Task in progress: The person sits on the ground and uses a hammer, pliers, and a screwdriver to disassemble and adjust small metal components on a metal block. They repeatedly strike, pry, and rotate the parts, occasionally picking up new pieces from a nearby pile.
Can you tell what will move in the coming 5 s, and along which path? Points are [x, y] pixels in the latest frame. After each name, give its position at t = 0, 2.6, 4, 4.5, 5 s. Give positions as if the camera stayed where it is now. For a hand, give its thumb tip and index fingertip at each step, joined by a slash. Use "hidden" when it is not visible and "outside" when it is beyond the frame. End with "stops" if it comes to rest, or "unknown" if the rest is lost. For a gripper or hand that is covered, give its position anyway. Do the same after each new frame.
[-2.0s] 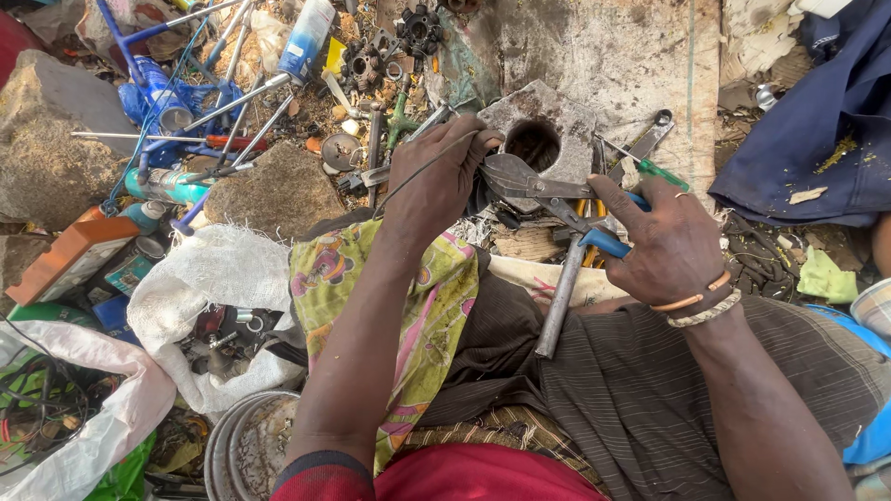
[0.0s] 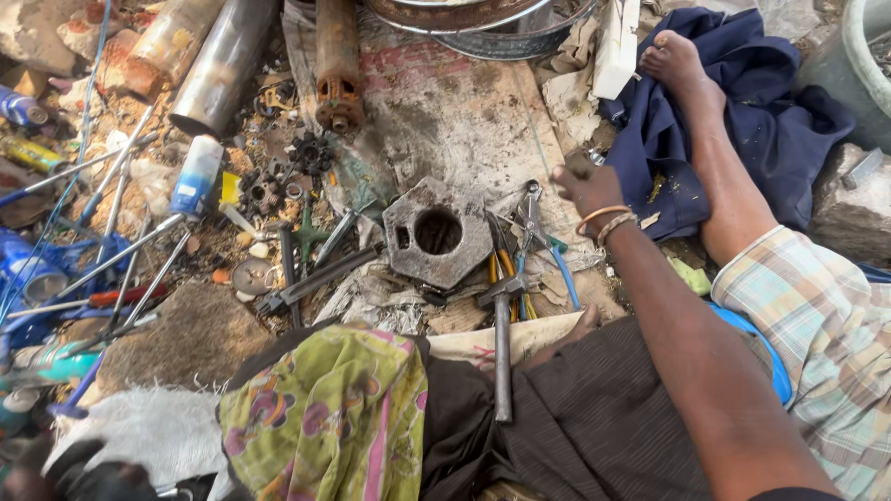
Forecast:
steel-handled hammer: [501, 323] [501, 323] [501, 323] [489, 324] [485, 306]
round black lamp housing: [92, 476] hidden [365, 218] [418, 219] [449, 208]
right hand: [554, 173]/[562, 178] outside unknown

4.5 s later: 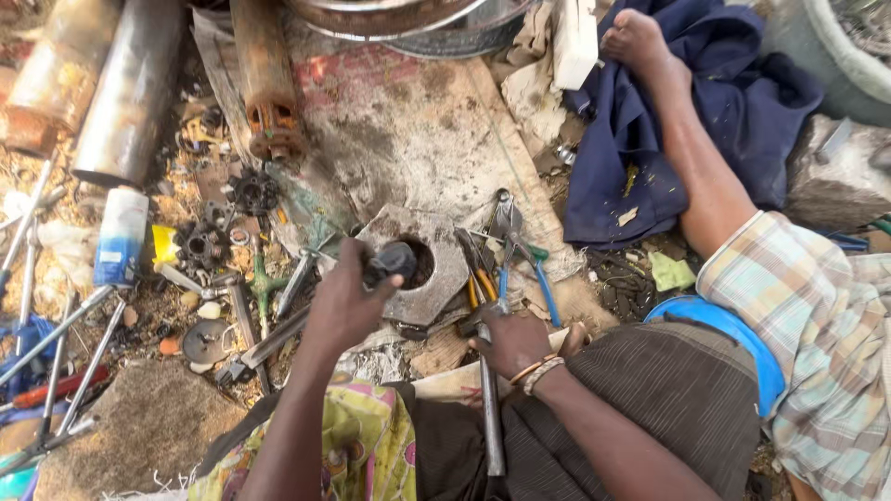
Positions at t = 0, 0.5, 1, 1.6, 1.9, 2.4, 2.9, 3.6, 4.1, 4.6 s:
steel-handled hammer: [486, 362] [479, 340] [488, 336] [495, 336] [505, 277] [487, 234] [505, 220] [496, 234] [490, 239] [487, 237]
round black lamp housing: [391, 263] [425, 238] [418, 253] [418, 253] [429, 225] [439, 234] [446, 236] [442, 235] stops
left hand: [395, 278]/[364, 251] [432, 254]/[415, 230] [420, 281]/[414, 223] [429, 258]/[407, 236] [428, 238]/[416, 214] [443, 247]/[435, 221] [446, 246]/[436, 221] [446, 249]/[430, 227] [438, 245]/[423, 227] [442, 245]/[431, 223]
right hand: [475, 346]/[487, 320] [468, 349]/[502, 291] [465, 333]/[468, 347] [479, 327]/[483, 334] [488, 293]/[489, 290] [480, 258]/[491, 260] [489, 249]/[500, 251] [478, 246]/[499, 265] [475, 264]/[489, 260] [476, 267]/[490, 259]

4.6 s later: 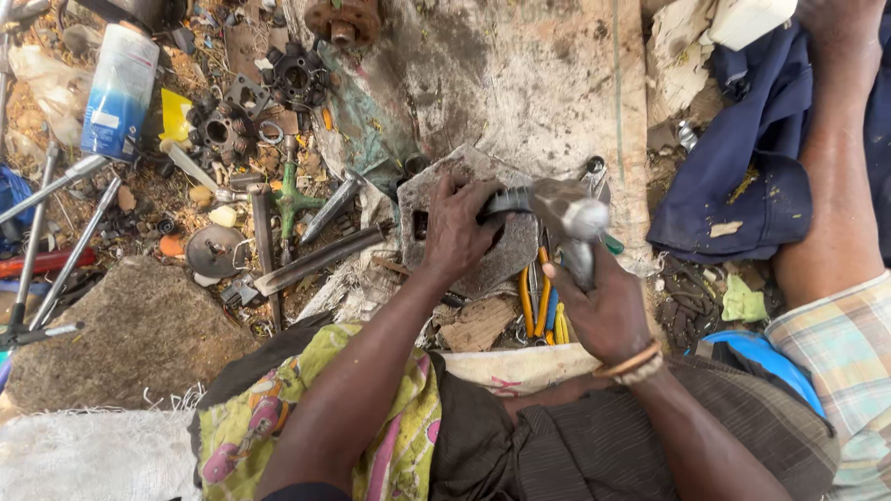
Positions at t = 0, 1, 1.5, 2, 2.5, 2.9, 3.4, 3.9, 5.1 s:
steel-handled hammer: [574, 234] [628, 237] [628, 229] [633, 230] [592, 233] [617, 239] [555, 242] [571, 240] [567, 214]
round black lamp housing: [504, 202] [520, 210] [518, 200] [513, 204] [514, 207] [520, 204] [503, 193] [511, 204] [564, 316]
left hand: [508, 217]/[503, 188] [511, 220]/[512, 189] [513, 219]/[515, 179] [514, 215]/[509, 183] [509, 218]/[509, 185] [516, 217]/[512, 188] [508, 212]/[499, 180] [512, 215]/[512, 187] [585, 385]/[561, 282]
right hand: [553, 269]/[570, 263] [575, 265]/[603, 234] [577, 266]/[604, 262] [572, 264]/[595, 262] [556, 260]/[574, 248] [565, 260]/[588, 242] [541, 269]/[565, 254] [546, 269]/[574, 253] [641, 275]/[575, 261]

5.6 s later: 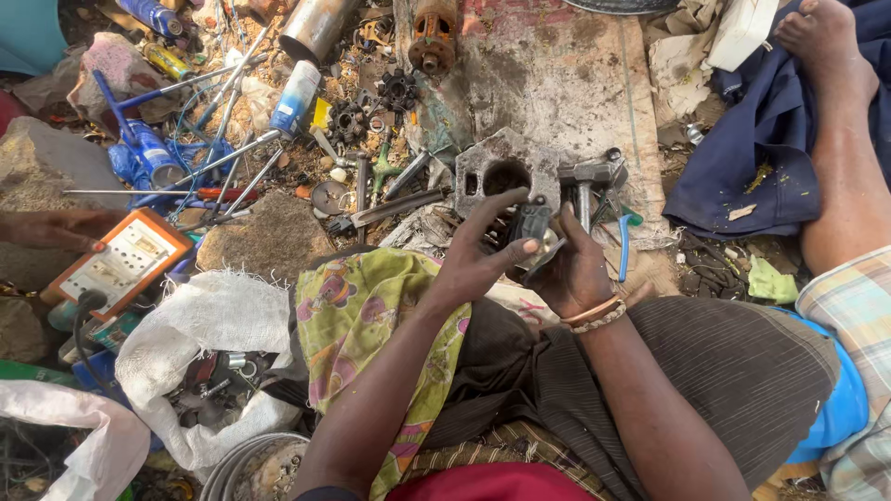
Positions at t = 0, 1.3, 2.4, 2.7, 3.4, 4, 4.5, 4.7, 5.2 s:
round black lamp housing: [529, 234] [404, 156] [395, 157] [394, 154] [553, 227] [552, 209] [516, 204] [506, 195] [386, 168]
small white disc: hidden [404, 158] [395, 157] [395, 153] hidden hidden [564, 215] [552, 195] [544, 237]
round dark-rimmed lamp lens: [548, 250] [546, 222] [498, 204] hidden hidden hidden hidden hidden hidden
left hand: [531, 243]/[520, 190] [377, 143]/[394, 139] [366, 152]/[392, 139] [363, 145]/[391, 129] [549, 202]/[562, 203] [548, 190]/[552, 187] [519, 192]/[524, 195] [485, 168]/[509, 167] [350, 150]/[381, 133]
right hand: [578, 203]/[530, 210] [544, 202]/[536, 207] [481, 206]/[485, 202] [573, 244]/[567, 240] [548, 252]/[552, 229] [527, 236]/[540, 212] [560, 217]/[564, 205] [556, 206]/[559, 183] [547, 233]/[549, 220]

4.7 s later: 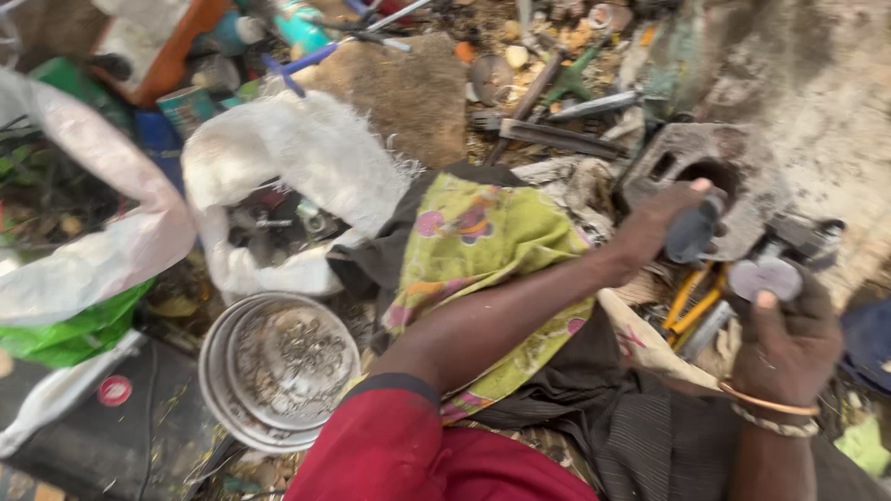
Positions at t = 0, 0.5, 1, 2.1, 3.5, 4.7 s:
round black lamp housing: [692, 230] [617, 136] [549, 76] [607, 99] hidden hidden
small white disc: [764, 280] [698, 303] [645, 294] hidden hidden hidden
left hand: [699, 187]/[720, 198] [594, 86]/[641, 83] [508, 44]/[541, 34] [585, 61]/[637, 38] [521, 53]/[540, 49] [665, 98]/[659, 90]
right hand: [760, 297]/[783, 272] [709, 304]/[717, 288] [639, 281]/[640, 274] [699, 131]/[669, 112] [756, 320]/[751, 300] [643, 344]/[649, 315]

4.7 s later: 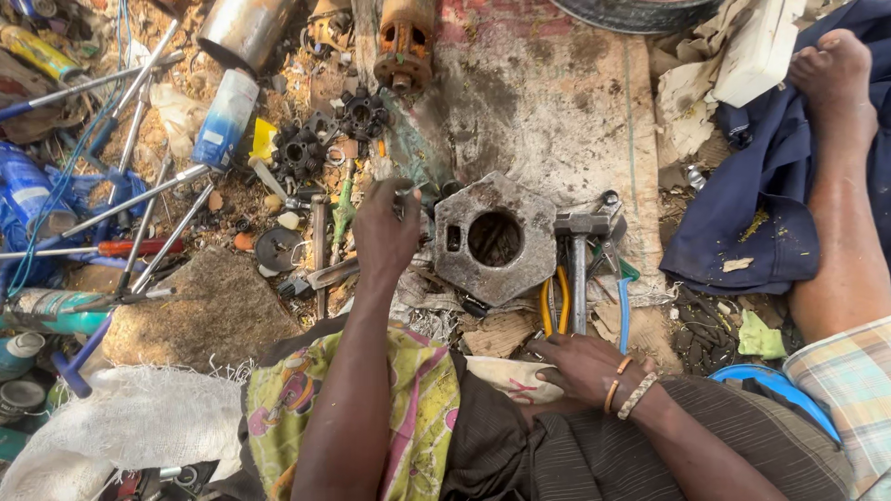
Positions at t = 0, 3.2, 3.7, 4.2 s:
left hand: [414, 191]/[409, 186] [151, 202]/[166, 189] [165, 200]/[180, 181] [178, 191]/[192, 174]
right hand: [542, 376]/[535, 344] outside unknown

